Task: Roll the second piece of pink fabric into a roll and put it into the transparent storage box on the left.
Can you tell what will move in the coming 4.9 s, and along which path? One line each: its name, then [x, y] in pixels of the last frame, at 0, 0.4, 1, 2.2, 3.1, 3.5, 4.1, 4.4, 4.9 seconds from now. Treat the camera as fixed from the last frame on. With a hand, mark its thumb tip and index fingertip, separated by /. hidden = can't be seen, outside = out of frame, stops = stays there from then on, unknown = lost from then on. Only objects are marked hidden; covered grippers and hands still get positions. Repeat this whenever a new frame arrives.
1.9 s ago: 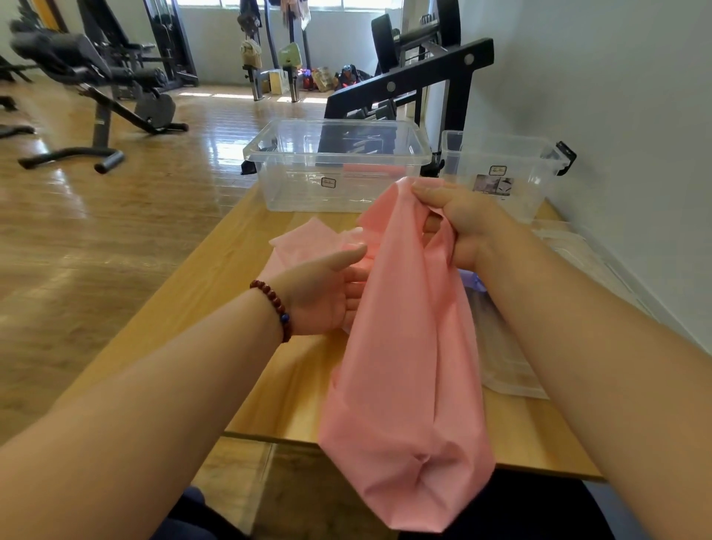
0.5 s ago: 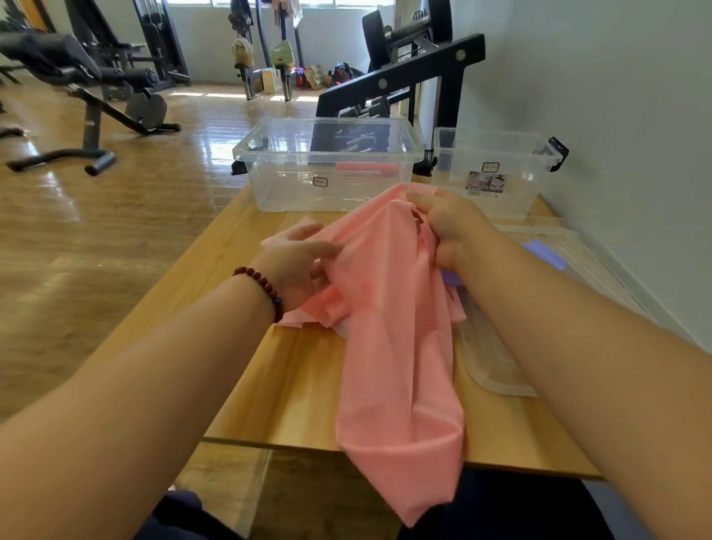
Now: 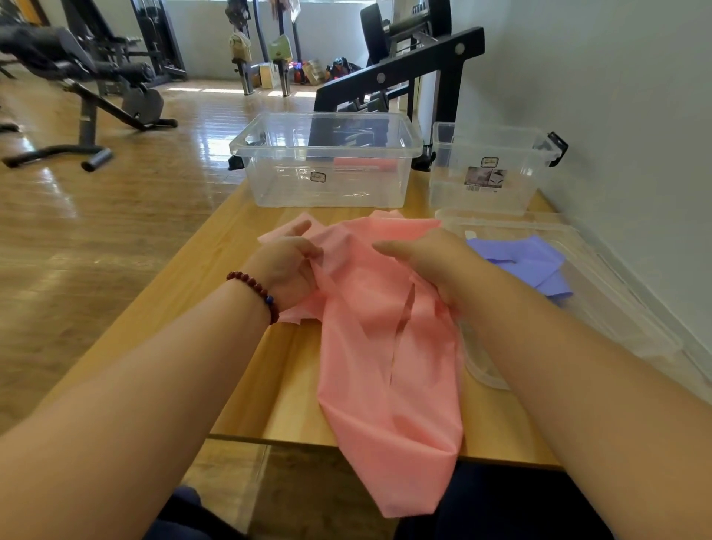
pink fabric band: [387, 340] [388, 337] [399, 326] [395, 304] [396, 351] [390, 410] [362, 449] [356, 457] [355, 423]
left hand: [320, 259]/[314, 226] [320, 237]/[315, 216] [342, 266]/[345, 265] [368, 245]/[311, 239] [348, 305]/[345, 306] [375, 359]/[344, 366] [327, 333]/[334, 350] [302, 331]/[323, 339] [334, 335]/[347, 331]
right hand: [368, 244]/[386, 257] [369, 256]/[379, 253] [409, 213]/[406, 198] [404, 204]/[401, 209] [459, 325]/[474, 335] [439, 421]/[454, 451] [426, 535]/outside [411, 517]/outside [439, 451]/[418, 487]

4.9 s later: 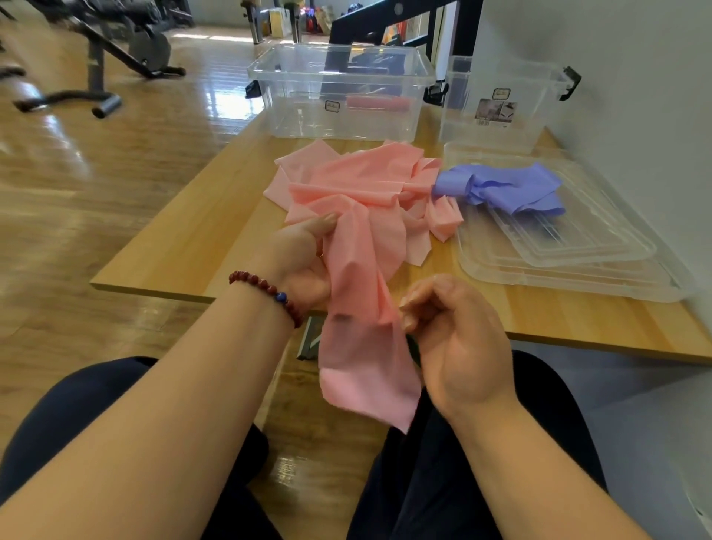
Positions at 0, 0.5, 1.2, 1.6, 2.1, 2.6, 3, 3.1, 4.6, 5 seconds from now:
pink fabric band: [359, 295] [357, 278] [361, 276] [381, 276] [372, 260] [369, 254] [374, 254] [371, 253] [366, 240] [360, 221]
left hand: [345, 219]/[356, 220] [317, 215]/[319, 211] [353, 212]/[315, 186] [345, 222]/[305, 183] [351, 229]/[306, 180] [349, 239]/[316, 184] [345, 225]/[331, 198] [344, 235]/[324, 202] [330, 199]/[326, 173] [325, 169]/[318, 147]
right hand: [426, 284]/[409, 306] [407, 210]/[394, 227] [387, 245]/[378, 236] [403, 224]/[404, 198] [406, 213]/[416, 179] [400, 228]/[416, 185] [401, 250]/[411, 221] [403, 236]/[410, 219] [394, 207]/[399, 189] [401, 176]/[402, 161]

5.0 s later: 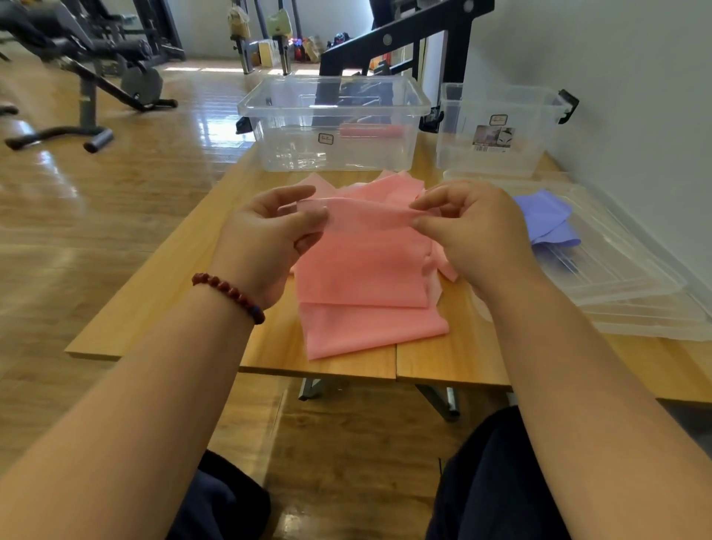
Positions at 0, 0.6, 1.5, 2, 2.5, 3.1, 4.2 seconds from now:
pink fabric band: [365, 269] [373, 261] [373, 275] [371, 272] [377, 274] [372, 275] [379, 276]
left hand: [325, 215]/[316, 192] [335, 178]/[341, 203] [318, 231]/[339, 223] [338, 227]/[330, 203] [308, 226]/[341, 220] [322, 212]/[333, 235] [314, 231]/[337, 222]
right hand: [407, 218]/[409, 204] [414, 187]/[423, 194] [422, 215]/[416, 209] [428, 212]/[427, 202] [438, 204]/[438, 208] [434, 208]/[428, 204] [445, 216]/[435, 210]

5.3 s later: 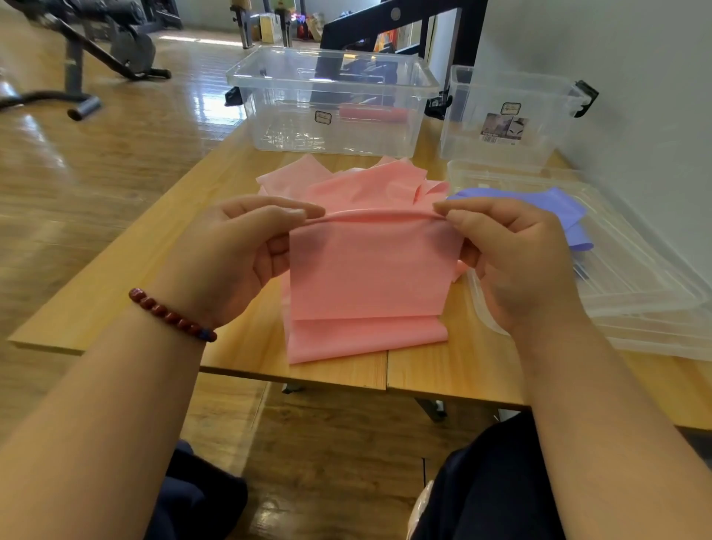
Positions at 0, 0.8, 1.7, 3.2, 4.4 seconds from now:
left hand: [310, 220]/[328, 219] [332, 220]/[336, 217] [323, 229]/[334, 222] [323, 241]/[339, 223] [324, 230]/[340, 219]
right hand: [444, 208]/[438, 202] [447, 215]/[433, 210] [444, 217]/[430, 213] [412, 230]/[412, 214] [438, 231]/[418, 213]

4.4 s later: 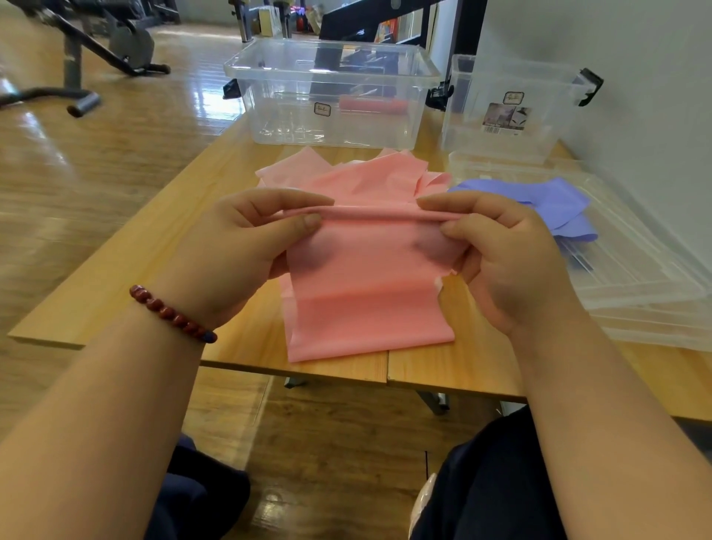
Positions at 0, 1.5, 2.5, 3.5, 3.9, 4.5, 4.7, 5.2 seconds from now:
left hand: [322, 221]/[339, 210] [324, 215]/[336, 211] [323, 220]/[340, 209] [332, 224]/[333, 200] [316, 213]/[337, 203] [307, 229]/[341, 211] [311, 232]/[340, 216] [323, 225]/[329, 204]
right hand: [439, 222]/[419, 203] [425, 213]/[428, 205] [425, 211]/[421, 205] [423, 212]/[432, 189] [432, 208]/[432, 203] [436, 210]/[431, 197] [436, 213]/[430, 202] [424, 216]/[428, 197]

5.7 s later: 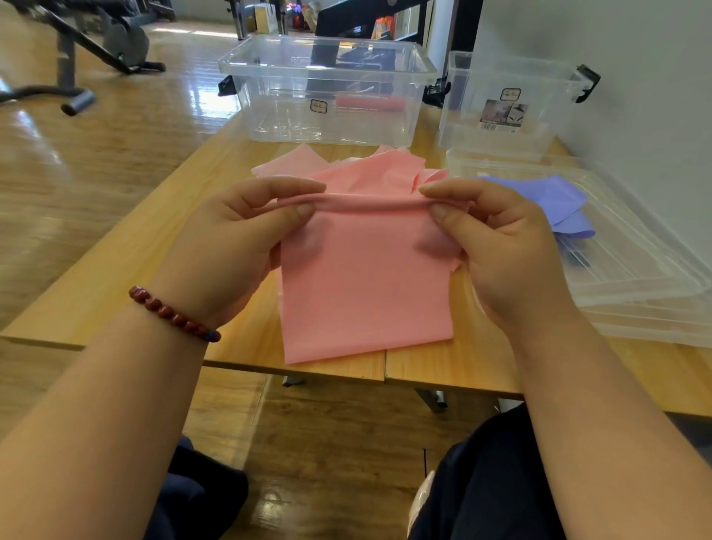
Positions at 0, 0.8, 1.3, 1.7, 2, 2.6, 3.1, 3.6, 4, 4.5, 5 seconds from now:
pink fabric band: [367, 271] [371, 265] [372, 264] [373, 262] [371, 257] [371, 255] [370, 253] [370, 254] [364, 249] [358, 246] [362, 241]
left hand: [308, 209]/[330, 195] [316, 215]/[330, 193] [309, 221]/[335, 202] [316, 216]/[328, 187] [316, 211]/[334, 193] [317, 210]/[322, 186] [303, 230]/[329, 208] [313, 220]/[323, 196] [313, 216]/[330, 204] stops
right hand: [431, 203]/[419, 188] [424, 207]/[424, 200] [428, 201]/[430, 194] [425, 211]/[426, 197] [436, 204]/[428, 189] [432, 203]/[431, 188] [435, 211]/[434, 201] [433, 205]/[433, 187] [435, 209]/[438, 198] [431, 218]/[435, 207] [435, 209]/[431, 197]

